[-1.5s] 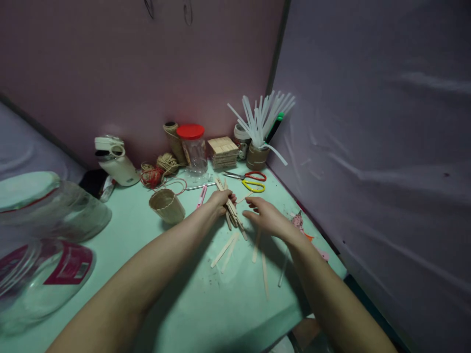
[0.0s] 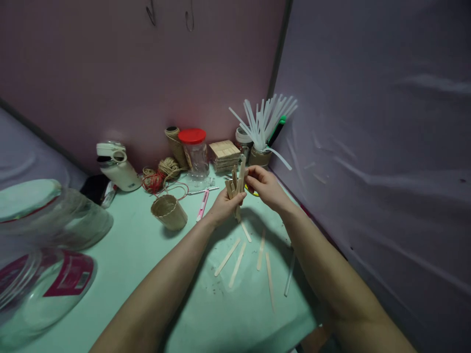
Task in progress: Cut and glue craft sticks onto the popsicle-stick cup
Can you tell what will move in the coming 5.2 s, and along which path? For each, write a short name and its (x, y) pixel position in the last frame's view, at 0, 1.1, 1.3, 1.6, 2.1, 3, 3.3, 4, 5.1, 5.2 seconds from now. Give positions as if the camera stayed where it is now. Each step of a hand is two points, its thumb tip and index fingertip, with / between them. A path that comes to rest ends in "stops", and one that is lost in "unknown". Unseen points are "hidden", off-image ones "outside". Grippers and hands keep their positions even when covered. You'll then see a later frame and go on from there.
bundle of wooden craft sticks: (237, 184) (234, 196) (236, 198) (238, 195) (236, 197) (237, 200) (238, 199) (240, 198) (235, 205) (237, 206)
wooden craft stick: hidden hidden hidden hidden hidden (241, 191) (255, 184) (281, 202) hidden hidden
left hand: (248, 193)/(242, 195) (246, 201)/(241, 194) (245, 208)/(241, 198) (246, 202)/(243, 194) (246, 202)/(241, 199) (249, 204)/(244, 204) (249, 204)/(244, 205) (249, 203)/(243, 204) (250, 205)/(245, 205) (251, 207)/(244, 207)
right hand: (245, 176)/(242, 175) (240, 203)/(235, 182) (233, 205)/(233, 180) (229, 203)/(232, 177) (228, 204)/(226, 185) (241, 189)/(241, 193) (270, 165)/(264, 166) (263, 170)/(263, 175) (239, 197)/(237, 201) (241, 191)/(239, 198)

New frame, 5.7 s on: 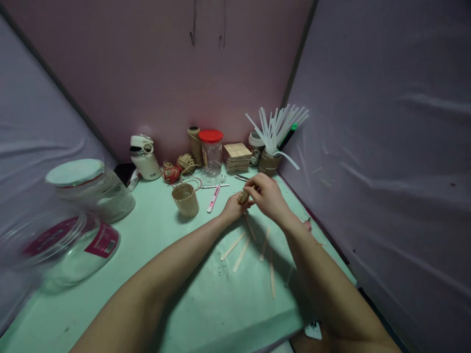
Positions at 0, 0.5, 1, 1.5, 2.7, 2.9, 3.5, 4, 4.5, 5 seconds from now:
bundle of wooden craft sticks: (244, 197) (243, 195) (244, 198) (241, 188) (236, 191) (234, 193) (217, 191) (218, 206) (241, 242) (247, 245)
wooden craft stick: hidden (247, 186) (249, 192) (248, 221) hidden hidden hidden hidden hidden hidden
wooden craft stick: (272, 274) (272, 274) (272, 274) (272, 274) (271, 259) (271, 253) (264, 246) hidden hidden hidden
wooden craft stick: hidden hidden (248, 218) (248, 218) (248, 218) (248, 218) (248, 218) (238, 214) (240, 207) (271, 220)
left hand: (256, 203)/(249, 201) (254, 201)/(248, 200) (253, 202)/(249, 200) (249, 193)/(245, 193) (248, 195)/(243, 198) (246, 197)/(241, 199) (233, 197)/(227, 201) (231, 214)/(224, 220) (242, 249)/(236, 245) (233, 246)/(238, 245)
right hand: (248, 187)/(246, 190) (254, 175)/(252, 177) (247, 183)/(251, 188) (262, 195)/(262, 204) (275, 266)/(277, 265) (275, 257)/(272, 251) (215, 269)/(214, 252) (243, 223)/(245, 222) (246, 214)/(247, 212) (273, 225)/(273, 228)

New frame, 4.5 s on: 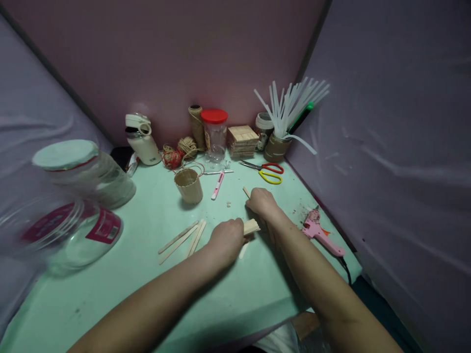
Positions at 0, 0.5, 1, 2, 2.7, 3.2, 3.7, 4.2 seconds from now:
bundle of wooden craft sticks: (247, 228) (253, 233) (240, 210) (244, 186) (248, 197) stops
wooden craft stick: (247, 194) (282, 208) hidden hidden hidden hidden hidden hidden
left hand: (249, 236)/(242, 232) (239, 233)/(244, 232) (246, 217)/(243, 215) (257, 189)/(255, 185) (261, 202)/(260, 191) (262, 202)/(262, 192) (262, 203)/(263, 196) (262, 200)/(256, 202)
right hand: (252, 201)/(252, 199) (280, 212)/(280, 215) (274, 225)/(275, 222) (261, 193)/(259, 194) (256, 205)/(250, 205) (256, 206)/(246, 202) (255, 209)/(249, 208) (259, 204)/(256, 200)

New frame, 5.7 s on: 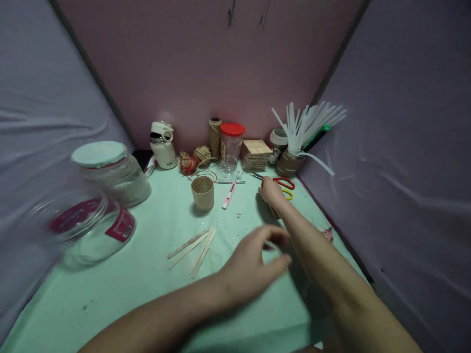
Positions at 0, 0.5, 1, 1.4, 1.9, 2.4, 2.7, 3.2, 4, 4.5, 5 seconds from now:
red and yellow scissors: (277, 183) (277, 183) (277, 183) (274, 183) (275, 182) (278, 220) (245, 223) (267, 202) (266, 209) (265, 214) (259, 217)
small set of craft sticks: (195, 250) (195, 250) (208, 240) (205, 242) (205, 244) (199, 253) (200, 252) (208, 251) (219, 247) (222, 244) (220, 258)
right hand: (264, 188)/(262, 185) (251, 187)/(260, 181) (279, 190)/(281, 184) (285, 187)/(286, 185) (284, 189)/(283, 182) (272, 231)/(276, 230) (242, 244)/(248, 238) (259, 219)/(263, 217) (255, 226)/(258, 222) (254, 230)/(259, 226) (250, 229)/(256, 225)

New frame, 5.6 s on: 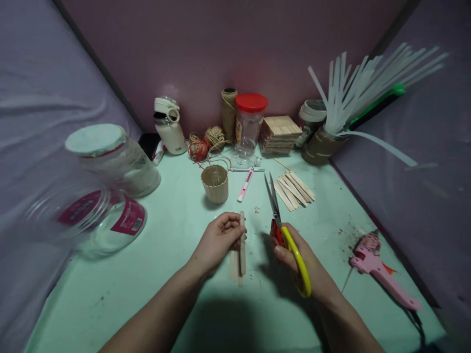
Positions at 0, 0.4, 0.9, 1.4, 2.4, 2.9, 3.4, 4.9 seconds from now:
red and yellow scissors: (280, 227) (276, 248) (270, 251) (271, 254) (277, 253) (281, 252) (279, 251) (282, 255)
wooden craft stick: (242, 243) (243, 243) (243, 247) (245, 252) (249, 260) (257, 255) (258, 254) (261, 258)
left hand: (249, 226)/(244, 222) (249, 226)/(245, 220) (249, 232)/(247, 228) (253, 237)/(251, 233) (258, 240)/(259, 236) (268, 235)/(266, 233) (267, 235)/(264, 233) (267, 240)/(266, 238)
right hand: (271, 244)/(276, 242) (268, 273)/(279, 262) (266, 282)/(276, 266) (266, 282)/(278, 271) unknown

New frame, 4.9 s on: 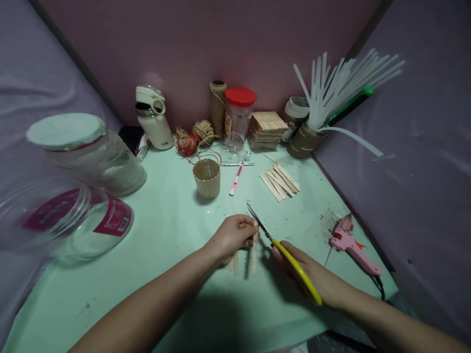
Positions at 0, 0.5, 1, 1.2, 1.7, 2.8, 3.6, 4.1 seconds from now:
red and yellow scissors: (274, 241) (273, 242) (275, 245) (277, 241) (284, 241) (291, 232) (284, 252) (281, 252)
wooden craft stick: (255, 247) (254, 249) (254, 250) (253, 248) (256, 240) (258, 252) (250, 236) (257, 242)
left hand: (260, 230)/(259, 228) (258, 231)/(259, 231) (260, 232)/(259, 233) (261, 229)/(258, 229) (261, 221)/(253, 219) (268, 244)/(267, 258) (260, 219)/(256, 226) (263, 224)/(261, 228)
right hand: (272, 250)/(283, 263) (271, 251)/(282, 264) (272, 254)/(284, 265) (274, 247)/(285, 262) (276, 248)/(284, 262) (278, 247)/(289, 245) (283, 265)/(285, 278) (275, 264)/(282, 274)

